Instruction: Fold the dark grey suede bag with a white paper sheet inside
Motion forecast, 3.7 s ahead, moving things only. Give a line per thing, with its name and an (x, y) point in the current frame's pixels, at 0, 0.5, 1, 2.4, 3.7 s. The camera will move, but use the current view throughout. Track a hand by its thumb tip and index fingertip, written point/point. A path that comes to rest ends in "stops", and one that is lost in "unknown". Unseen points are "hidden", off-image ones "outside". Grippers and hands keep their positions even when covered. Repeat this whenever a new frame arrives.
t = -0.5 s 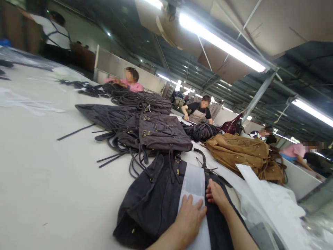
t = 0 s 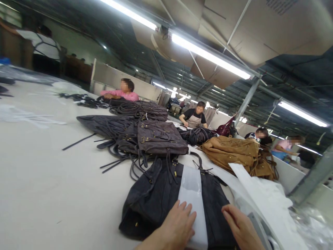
dark grey suede bag with white paper band: (177, 206) (177, 206) (168, 199) (169, 197) (165, 203)
left hand: (196, 233)/(197, 215) outside/(188, 222) (229, 244)/(229, 218) (224, 207)/(236, 218) outside/(235, 238)

